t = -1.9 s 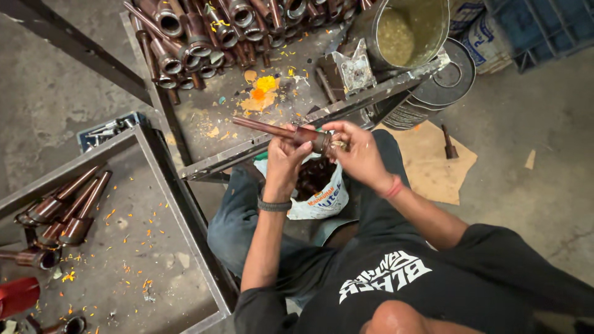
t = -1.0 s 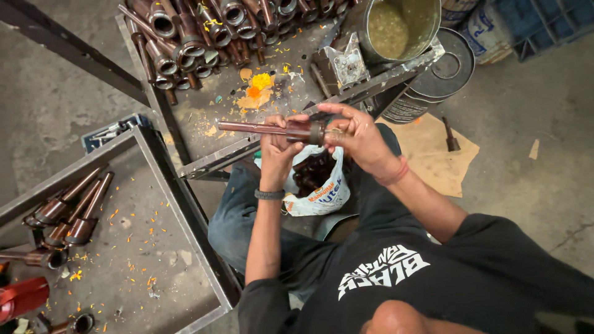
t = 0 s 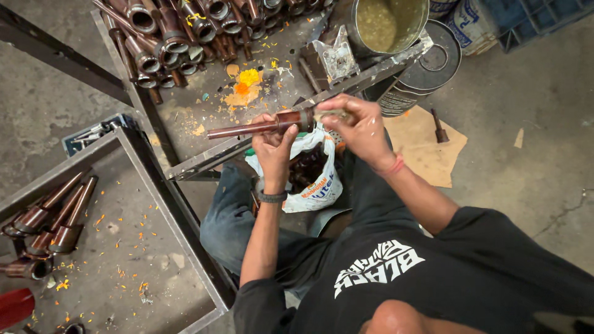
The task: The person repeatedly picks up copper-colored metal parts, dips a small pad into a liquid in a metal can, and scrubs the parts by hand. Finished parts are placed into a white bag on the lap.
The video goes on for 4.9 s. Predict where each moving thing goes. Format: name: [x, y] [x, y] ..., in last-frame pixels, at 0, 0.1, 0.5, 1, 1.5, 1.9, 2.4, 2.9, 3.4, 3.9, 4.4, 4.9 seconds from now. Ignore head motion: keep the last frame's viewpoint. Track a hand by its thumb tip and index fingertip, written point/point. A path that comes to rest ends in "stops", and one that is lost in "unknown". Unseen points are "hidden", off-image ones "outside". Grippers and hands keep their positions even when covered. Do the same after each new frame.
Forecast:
copper-colored metal tube part: [267, 125] [266, 125] [270, 127] [252, 142] [234, 152] [237, 149] [235, 151] [240, 142] [227, 137] [232, 139] [234, 140] [332, 154]
small scrubbing pad: [324, 114] [309, 121] [314, 112] [309, 135] [272, 150] [276, 143] [277, 153] [293, 143] [275, 158] [278, 154] [284, 147] [385, 146]
left hand: [294, 129]/[272, 117] [296, 129]/[273, 117] [302, 129]/[281, 121] [272, 121]/[256, 134] [258, 136]/[239, 142] [255, 134]/[242, 141] [248, 130]/[239, 133] [271, 138]/[248, 136] [251, 124]/[239, 128] [256, 125]/[246, 127] [259, 125]/[249, 132] [343, 156]/[334, 157]
right hand: [326, 121]/[323, 109] [316, 126]/[310, 119] [310, 110]/[303, 107] [304, 135]/[303, 130] [278, 152]/[269, 148] [277, 143]/[270, 141] [280, 152]/[268, 148] [279, 145]/[277, 141] [276, 157]/[267, 152] [281, 149]/[271, 146] [284, 148]/[274, 147] [381, 149]/[381, 143]

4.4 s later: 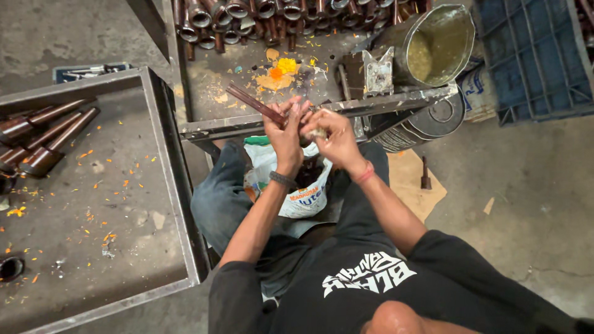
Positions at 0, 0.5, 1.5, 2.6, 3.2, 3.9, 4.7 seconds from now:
copper-colored metal tube part: [267, 112] [343, 161] [311, 161] hidden hidden hidden hidden
copper-colored metal tube part: [8, 269] [8, 269] [8, 269] [28, 260] [305, 98] [315, 118] [318, 118]
small scrubbing pad: [315, 134] [397, 166] [398, 173] [393, 177] [392, 166] [437, 49] [430, 51]
left hand: [297, 106]/[283, 110] [354, 165]/[344, 164] [326, 157]/[316, 151] [20, 237]/outside [342, 132]/[333, 111] [339, 144]/[336, 128] [341, 143]/[338, 129]
right hand: [314, 135]/[306, 130] [392, 168]/[393, 162] [403, 170]/[405, 165] [397, 176]/[395, 170] [385, 168]/[386, 163] [436, 45]/[434, 33] [437, 48]/[433, 46]

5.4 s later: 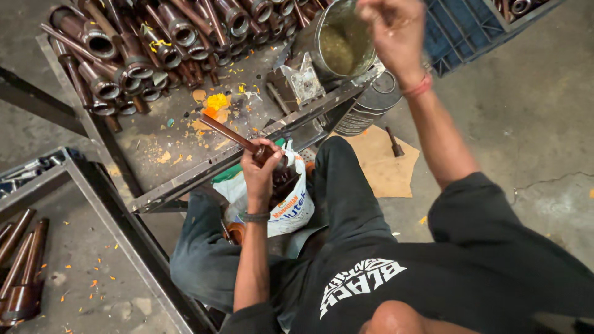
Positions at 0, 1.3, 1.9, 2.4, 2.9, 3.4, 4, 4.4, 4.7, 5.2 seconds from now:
copper-colored metal tube part: [243, 142] [223, 154] [224, 155] [226, 157] [232, 147] [248, 151] [265, 151] [268, 157] [267, 153] [271, 165]
small scrubbing pad: [366, 13] [343, 39] [263, 159] [266, 155] [275, 160] [294, 156] [304, 161] [306, 172] [303, 166] [312, 165]
left hand: [279, 154]/[267, 143] [252, 156]/[241, 143] [237, 155]/[229, 143] [243, 156]/[231, 143] [263, 160]/[242, 130] [279, 168]/[258, 136] [289, 169]/[273, 142] [295, 177]/[280, 151] [291, 168]/[283, 149] [302, 181]/[286, 160]
right hand: [369, 11]/[364, 15] [348, 40]/[340, 33] [264, 161]/[265, 156] [274, 162]/[266, 156] [275, 165]/[276, 167] [293, 159]/[291, 161] [303, 164]/[305, 167] [303, 173]/[302, 178] [305, 166]/[306, 172] [313, 164]/[311, 168]

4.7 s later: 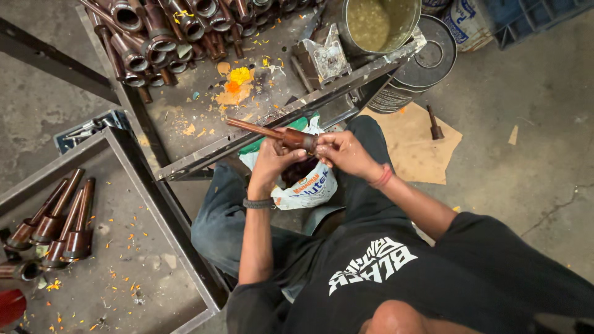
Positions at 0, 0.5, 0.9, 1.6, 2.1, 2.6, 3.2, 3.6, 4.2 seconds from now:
copper-colored metal tube part: [277, 135] [277, 149] [285, 140] [272, 143] [269, 147] [267, 150] [252, 154] [253, 151] [249, 149]
small scrubbing pad: [316, 148] [325, 148] [325, 143] [321, 134] [308, 135] [308, 140] [290, 164] [292, 162] [294, 153]
left hand: [303, 150]/[297, 130] [311, 164]/[296, 142] [299, 151]/[295, 131] [305, 149]/[286, 128] [307, 148]/[289, 130] [303, 143]/[282, 137] [272, 143]/[268, 146] [275, 141]/[272, 144] [261, 137]/[264, 135]
right hand: [318, 149]/[319, 154] [326, 147]/[323, 151] [340, 150]/[325, 149] [326, 138]/[319, 137] [311, 137]/[310, 132] [312, 144]/[305, 140] [295, 172]/[288, 168] [298, 164]/[290, 162] [298, 152]/[295, 151]

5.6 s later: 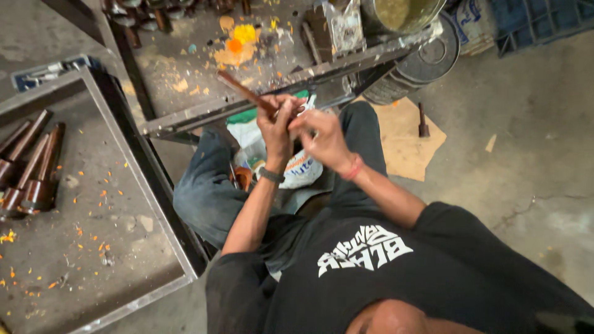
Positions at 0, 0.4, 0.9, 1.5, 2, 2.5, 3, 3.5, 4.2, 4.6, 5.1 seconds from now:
copper-colored metal tube part: [260, 102] [313, 120] [300, 135] hidden hidden hidden hidden hidden hidden hidden hidden
copper-colored metal tube part: [46, 171] [46, 171] [46, 171] [46, 171] [65, 167] [109, 164] [242, 93] [237, 91] [240, 90] stops
small scrubbing pad: [295, 125] [367, 131] [408, 136] [371, 135] [380, 137] [431, 96] [416, 37] outside outside outside outside
left hand: [285, 103]/[278, 106] [323, 120]/[316, 120] [305, 134]/[306, 131] [266, 131]/[270, 114] [79, 170]/[50, 174] [160, 164]/[141, 158] [257, 104]/[246, 94] [254, 106]/[244, 95] [255, 103]/[247, 93] stops
right hand: [303, 129]/[296, 128] [364, 126]/[365, 123] [397, 132]/[398, 130] [375, 131]/[376, 127] [383, 132]/[383, 127] [427, 96]/[425, 91] outside outside outside outside outside

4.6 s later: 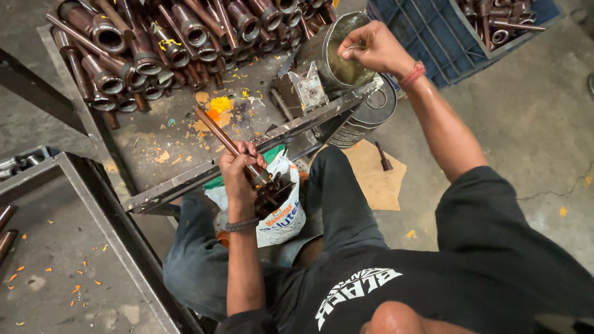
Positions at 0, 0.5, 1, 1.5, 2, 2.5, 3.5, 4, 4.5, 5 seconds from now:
copper-colored metal tube part: [236, 151] [236, 150] [239, 150] [239, 153] [232, 159] [229, 169] [254, 163] [277, 147] [271, 146] [263, 153]
small scrubbing pad: [351, 50] [348, 51] [369, 28] [362, 87] [278, 172] [277, 185] [297, 180] [323, 157] [315, 168] [326, 156]
left hand: [251, 158]/[243, 150] [253, 160]/[243, 152] [255, 160]/[247, 152] [255, 159]/[246, 152] [244, 154]/[233, 154] [239, 157]/[239, 162] [263, 148]/[261, 154] [296, 156]/[281, 128] [305, 162]/[282, 134] [274, 159]/[264, 142]
right hand: [343, 54]/[341, 52] [356, 47]/[345, 46] [368, 37]/[363, 33] [353, 89]/[351, 87] [280, 173]/[278, 167] [276, 189]/[278, 192] [292, 183]/[292, 183] [318, 159]/[320, 162] [314, 173]/[314, 179] [332, 155]/[326, 152]

